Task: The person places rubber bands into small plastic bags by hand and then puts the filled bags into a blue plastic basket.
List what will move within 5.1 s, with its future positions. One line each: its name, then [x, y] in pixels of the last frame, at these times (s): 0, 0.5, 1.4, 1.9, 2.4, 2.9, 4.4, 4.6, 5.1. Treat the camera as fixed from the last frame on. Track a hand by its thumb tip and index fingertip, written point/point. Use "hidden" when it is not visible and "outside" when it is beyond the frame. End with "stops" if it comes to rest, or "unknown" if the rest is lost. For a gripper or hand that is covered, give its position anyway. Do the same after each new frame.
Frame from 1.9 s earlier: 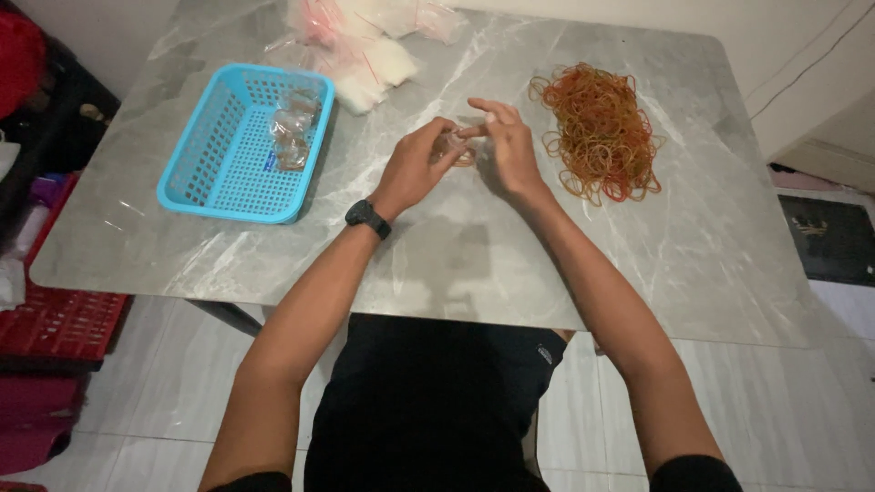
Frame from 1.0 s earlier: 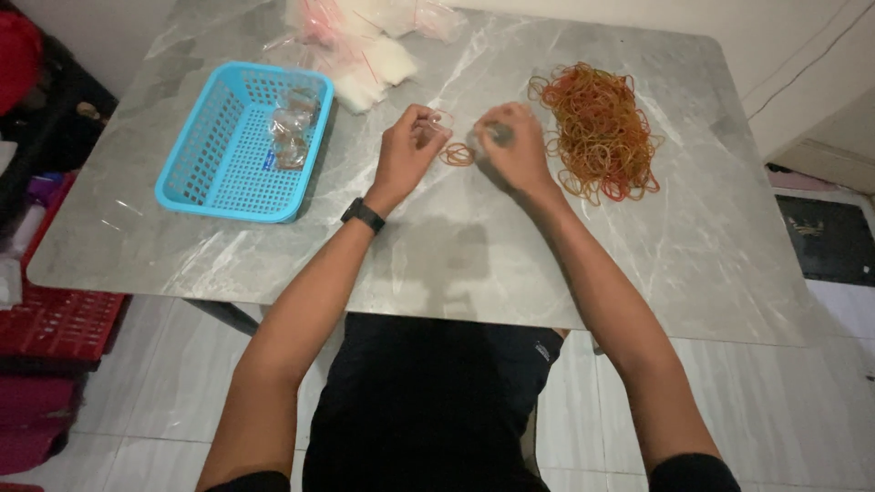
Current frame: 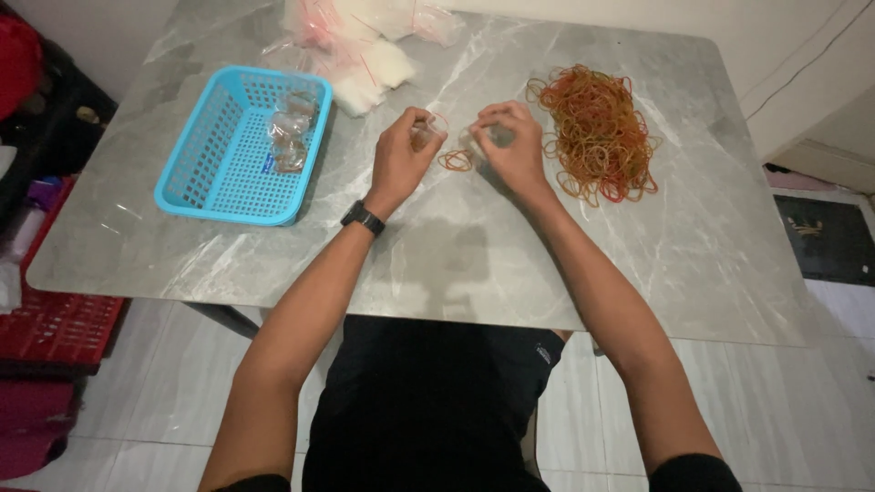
small clear plastic bag: [429, 131] [451, 144] [454, 151] [452, 145] [455, 144] [433, 133] [441, 138] [448, 145] [453, 143]
thin orange rubber band: hidden hidden hidden hidden hidden [455, 161] [458, 134] [452, 143] hidden
left hand: [445, 137]/[433, 122] [460, 155]/[454, 131] [457, 164]/[461, 141] [453, 157]/[452, 130] [448, 152]/[449, 128] [445, 139]/[437, 120] [439, 150]/[444, 120] [446, 158]/[457, 125] [448, 161]/[456, 133]
right hand: [472, 128]/[474, 127] [461, 134]/[465, 131] [439, 168]/[459, 169] [447, 154]/[449, 148] [442, 158]/[446, 147] [471, 147]/[463, 127] [471, 136]/[475, 135] [464, 145]/[466, 144] [453, 157]/[450, 162]

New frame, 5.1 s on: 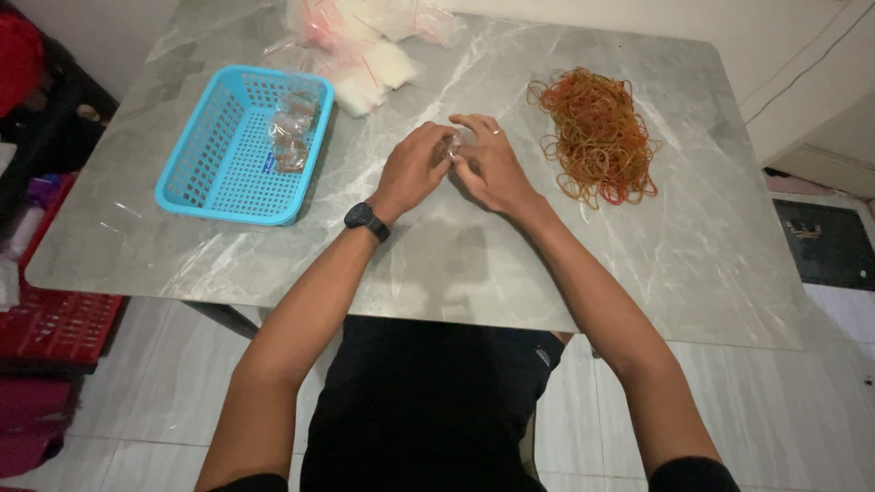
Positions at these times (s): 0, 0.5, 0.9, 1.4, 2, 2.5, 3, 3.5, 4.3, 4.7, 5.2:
small clear plastic bag: [454, 144] [453, 147] [436, 139] [433, 132] [441, 141] [451, 145] [457, 146] [444, 141] [458, 144] [451, 145] [451, 151]
thin tan rubber band: [457, 160] [457, 160] [457, 160] [454, 157] [457, 142] hidden hidden hidden hidden hidden hidden
left hand: [449, 162]/[457, 134] [453, 161]/[460, 134] [450, 144]/[447, 124] [443, 137]/[437, 120] [447, 148]/[445, 128] [455, 158]/[458, 135] [458, 163]/[464, 142] [456, 146]/[453, 136] [457, 165]/[459, 141] [450, 151]/[446, 134] [455, 153]/[449, 135]
right hand: [453, 158]/[451, 162] [461, 144]/[458, 159] [475, 133]/[463, 133] [462, 168]/[464, 166] [468, 144]/[472, 142] [455, 142]/[452, 152] [459, 142]/[454, 164] [468, 135]/[460, 122] [447, 155]/[451, 163] [456, 142]/[460, 144] [465, 134]/[474, 132]

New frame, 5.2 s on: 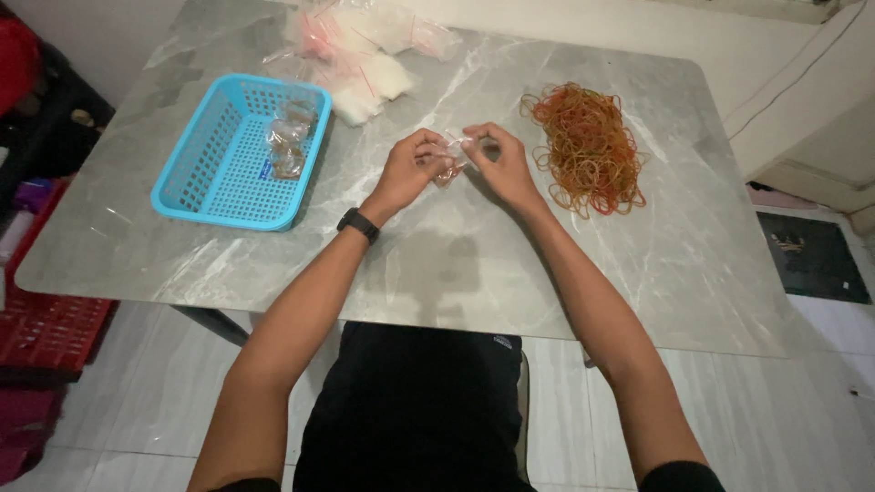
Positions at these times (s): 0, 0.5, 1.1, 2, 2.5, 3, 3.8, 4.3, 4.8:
left hand: [451, 163]/[446, 145] [457, 162]/[451, 158] [454, 147]/[450, 142] [442, 142]/[441, 141] [441, 145]/[442, 144] [450, 154]/[450, 150] [445, 149]/[444, 148] [436, 140]/[436, 141] [453, 161]/[446, 147]
right hand: [461, 144]/[470, 142] [465, 137]/[464, 131] [458, 141]/[459, 135] [461, 141]/[462, 142] [458, 144]/[459, 146] [452, 149]/[453, 149] [455, 149]/[455, 149] [459, 138]/[454, 140] [465, 133]/[459, 132]

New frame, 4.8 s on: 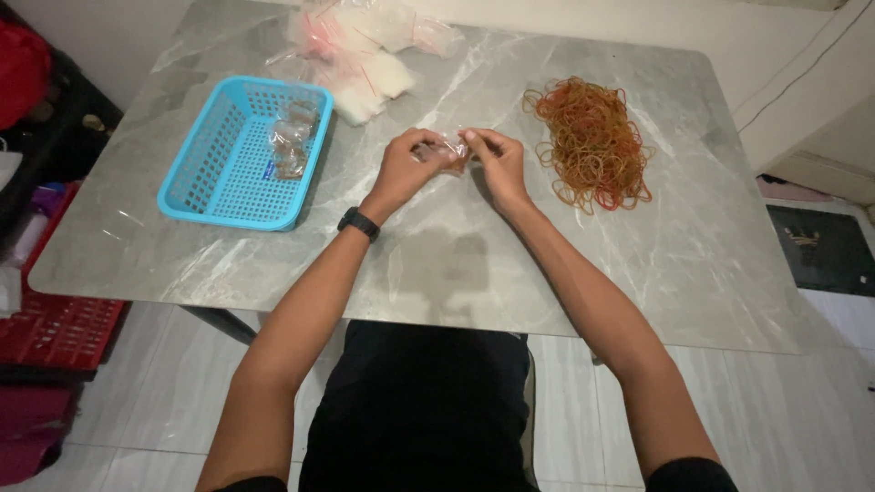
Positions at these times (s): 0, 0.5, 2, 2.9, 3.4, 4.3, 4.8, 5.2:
small clear plastic bag: [450, 153] [444, 153] [451, 149] [291, 159] stops
yellow-brown rubber band: hidden hidden hidden hidden hidden [571, 84] [490, 124] [459, 162]
left hand: [454, 158]/[447, 145] [450, 147]/[442, 145] [437, 140]/[434, 131] [430, 264]/[428, 226] unknown
right hand: [466, 131]/[460, 129] [450, 147]/[454, 138] [448, 153]/[459, 130] [544, 119]/[548, 126] [564, 125]/[565, 130] [574, 77]/[575, 87] [494, 129]/[488, 116] [462, 158]/[452, 141]

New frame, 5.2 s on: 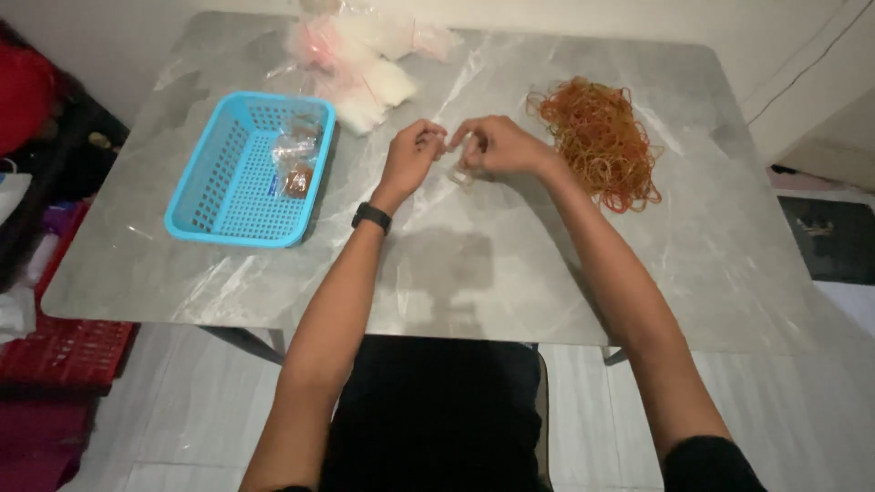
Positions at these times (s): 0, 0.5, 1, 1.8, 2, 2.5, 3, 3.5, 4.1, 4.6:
thin orange rubber band: hidden hidden [559, 94] [467, 170] [463, 169] stops
red rubber band: hidden hidden hidden hidden hidden hidden hidden hidden [564, 95] [550, 108]
left hand: [438, 138]/[445, 135] [436, 137]/[442, 137] [438, 135]/[441, 144] [437, 133]/[441, 138] [440, 137]/[443, 140] [464, 169]/[459, 162] [453, 161]/[457, 160] [444, 132]/[449, 134] stops
right hand: [465, 165]/[454, 148] [548, 119]/[557, 119] [564, 96]/[555, 99] [472, 176]/[466, 171] [473, 178]/[470, 178] [472, 189]/[473, 183] [473, 173]/[469, 170] [566, 125]/[581, 126] [580, 103]/[572, 102] [555, 101]/[553, 105]

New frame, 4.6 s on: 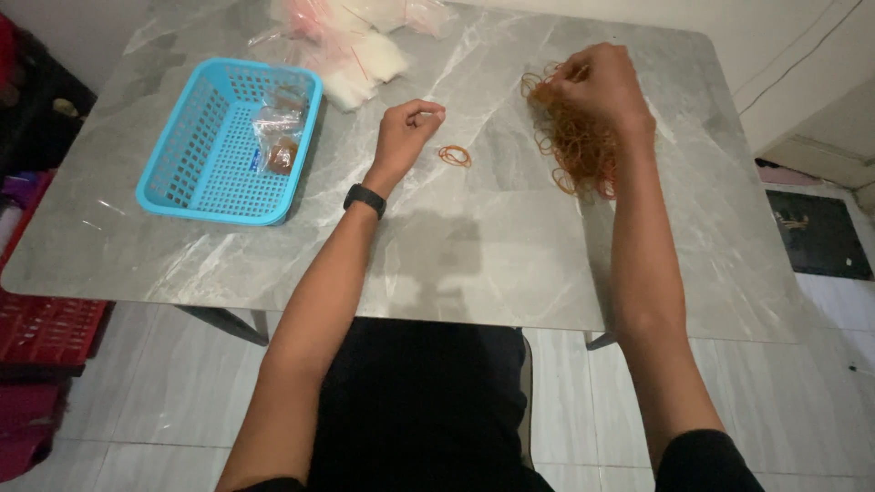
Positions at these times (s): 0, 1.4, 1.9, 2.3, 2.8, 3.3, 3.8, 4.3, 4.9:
red rubber band: [551, 90] [456, 150] [456, 150] [456, 150] [456, 150] [456, 150] [456, 150] hidden hidden
yellow-brown rubber band: hidden hidden hidden hidden [573, 93] [468, 139] [463, 140] [455, 150] [453, 155]
right hand: [556, 83]/[554, 87] [562, 112]/[555, 95] [587, 90]/[583, 104] [593, 72]/[591, 85] [584, 90]/[583, 95] [476, 147]/[478, 145] [463, 146]/[466, 141] [459, 168]/[463, 161] [458, 166]/[461, 152]

